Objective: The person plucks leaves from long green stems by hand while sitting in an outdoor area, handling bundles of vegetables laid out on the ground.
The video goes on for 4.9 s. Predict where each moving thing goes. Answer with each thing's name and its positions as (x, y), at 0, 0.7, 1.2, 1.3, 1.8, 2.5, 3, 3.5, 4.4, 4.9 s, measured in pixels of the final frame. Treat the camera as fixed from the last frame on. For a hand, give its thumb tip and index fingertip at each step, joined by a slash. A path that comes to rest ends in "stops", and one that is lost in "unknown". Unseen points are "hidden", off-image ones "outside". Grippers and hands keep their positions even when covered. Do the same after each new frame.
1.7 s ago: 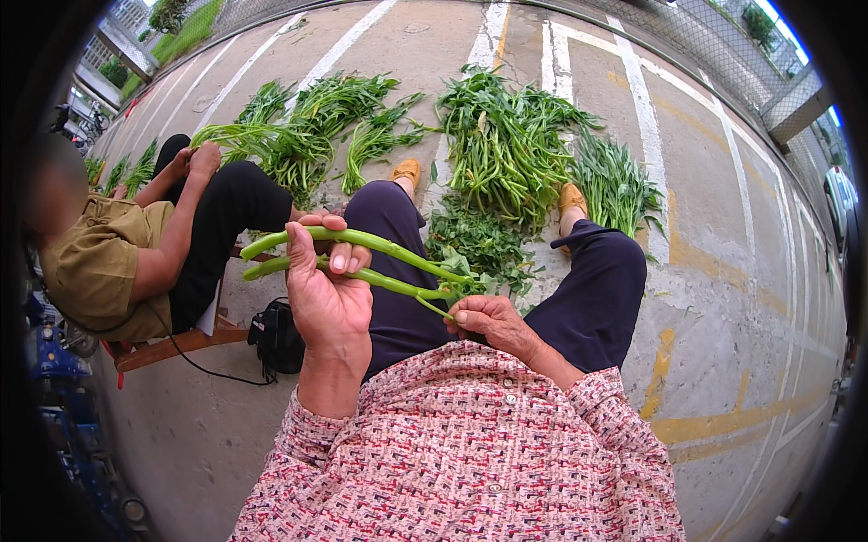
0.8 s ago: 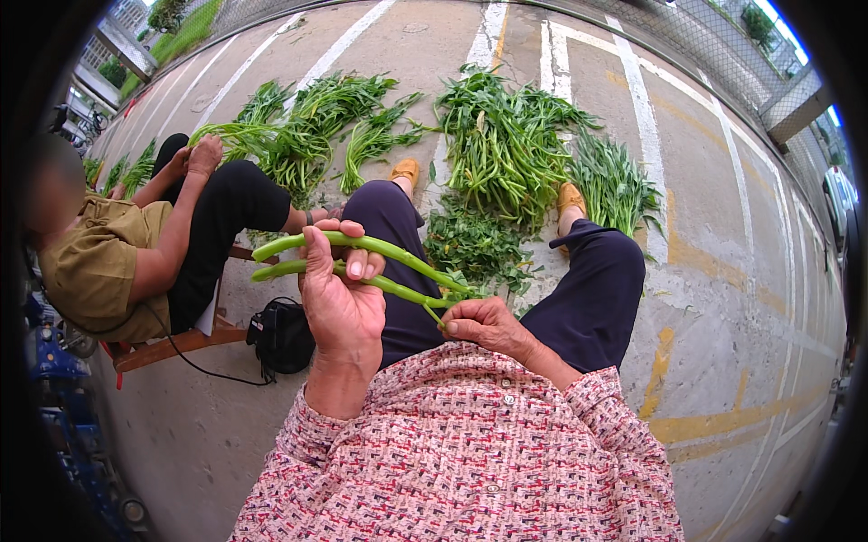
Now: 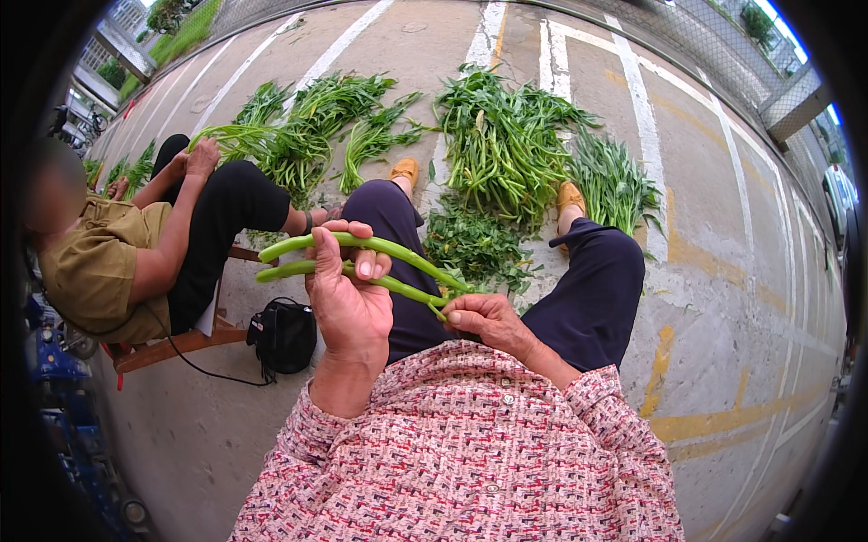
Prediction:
pair of long leafy green stems: (395, 268) (400, 267) (411, 269) (419, 271) (410, 268) (430, 272) (428, 274) (429, 273) (388, 251) (350, 259)
small wad of green leaves: hidden hidden hidden hidden (473, 327) (475, 325) (475, 326) (475, 326) (494, 322) (505, 319)
left hand: (312, 233)/(339, 226) (315, 235)/(349, 230) (343, 237)/(374, 234) (349, 238)/(381, 238) (331, 238)/(364, 234) (384, 251)/(404, 245) (381, 246)/(403, 244) (383, 249)/(403, 243) (288, 230)/(319, 215) (229, 238)/(250, 228)
right hand: (453, 315)/(445, 317) (458, 303)/(454, 313) (457, 310)/(457, 321) (459, 307)/(460, 320) (462, 302)/(456, 308) (460, 301)/(459, 309) (458, 307)/(455, 315) (465, 302)/(457, 308) (485, 299)/(488, 305) (496, 304)/(497, 302)

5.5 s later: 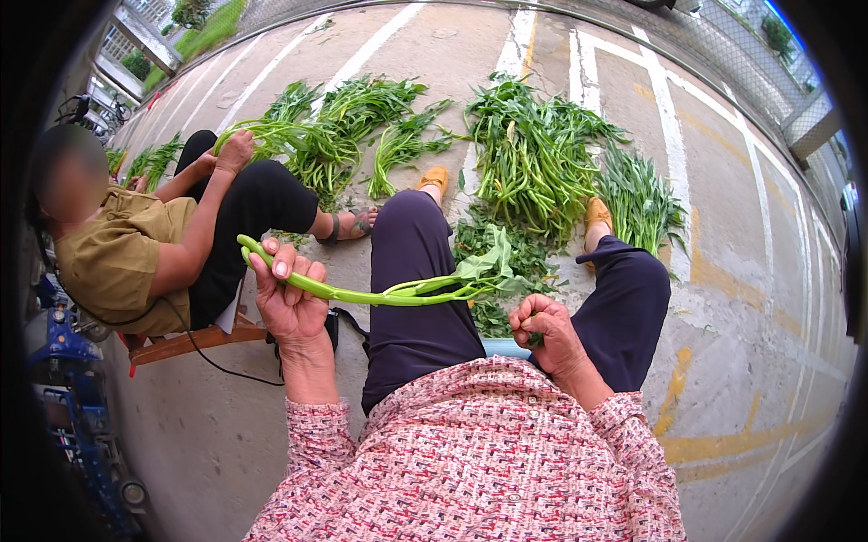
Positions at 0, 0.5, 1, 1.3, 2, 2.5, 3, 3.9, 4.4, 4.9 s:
pair of long leafy green stems: (372, 298) (369, 313) (369, 313) (360, 309) (333, 305) (332, 309) (338, 305) (328, 310) (325, 322) (323, 335)
small wad of green leaves: (533, 339) (533, 336) (533, 316) (531, 315) (559, 259) hidden hidden hidden hidden hidden
left hand: (250, 255)/(270, 246) (251, 275)/(277, 278) (248, 272)/(274, 269) (234, 269)/(259, 262) (206, 272)/(225, 261) (205, 279)/(225, 268) (199, 270)/(219, 257) (194, 271)/(214, 259) (190, 288)/(211, 284) (195, 328)/(222, 331)
right hand: (529, 325)/(527, 319) (527, 317)/(524, 315) (558, 282)/(527, 295) (562, 281)/(529, 292) (569, 233)/(557, 236) (565, 248)/(556, 247) (561, 264)/(565, 236) (556, 283)/(564, 245) (543, 304)/(538, 296) (551, 286)/(527, 285)

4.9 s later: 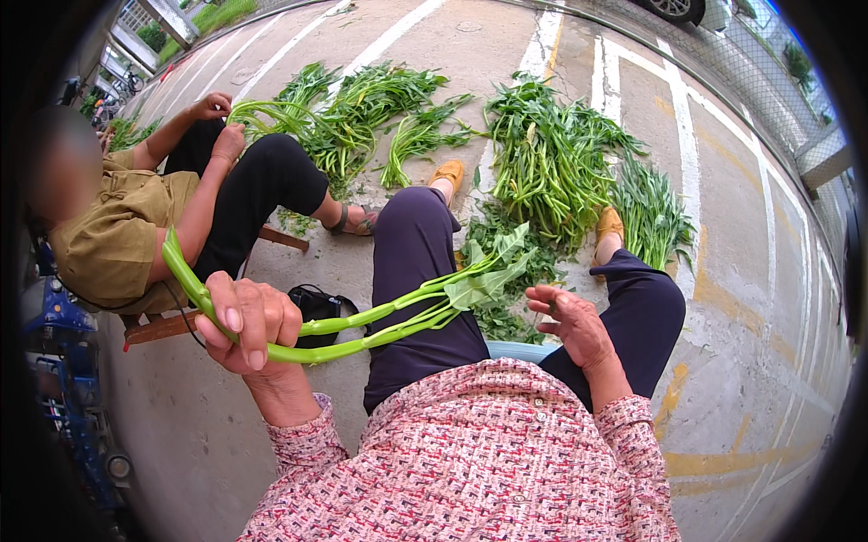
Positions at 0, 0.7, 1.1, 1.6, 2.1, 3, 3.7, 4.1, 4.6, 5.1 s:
pair of long leafy green stems: (339, 336) (345, 337) (330, 345) (338, 345) (337, 344) (340, 337) (379, 321) (359, 342) (470, 311) (479, 374)
left hand: (198, 321)/(227, 325) (199, 316)/(233, 319) (199, 339)/(240, 346) (206, 334)/(251, 340) (202, 324)/(240, 327) (203, 302)/(241, 306) (261, 267)/(304, 263) (318, 265)/(356, 265) (497, 307)/(498, 313) (563, 398)/(550, 376)
right hand: (566, 296)/(542, 292) (583, 290)/(541, 293) (549, 314)/(546, 299) (481, 342)/(461, 309) (489, 363)/(479, 349) (549, 345)/(541, 344) (556, 332)/(545, 329) (553, 326)/(553, 311) (488, 254)/(426, 196) (611, 367)/(629, 364)

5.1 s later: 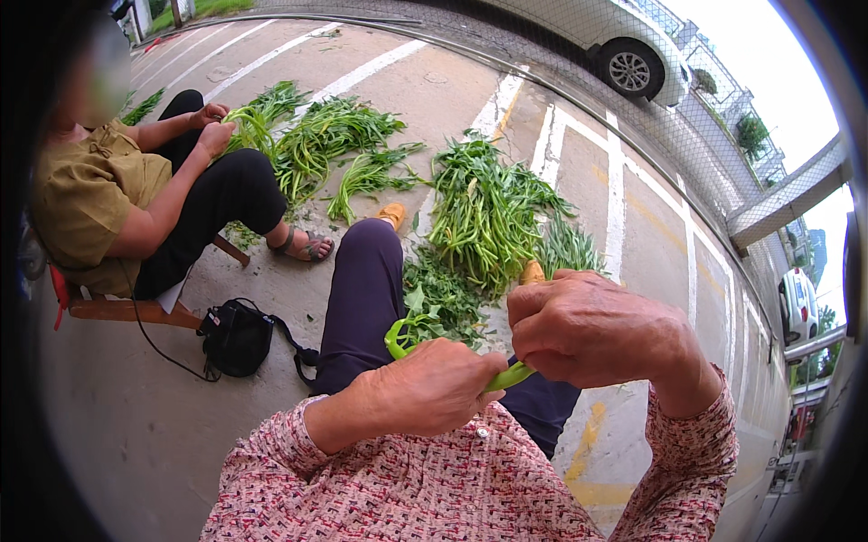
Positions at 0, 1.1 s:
left hand: (499, 393)/(487, 378) (484, 421)/(482, 404)
right hand: (539, 358)/(553, 355) (528, 395)/(538, 387)

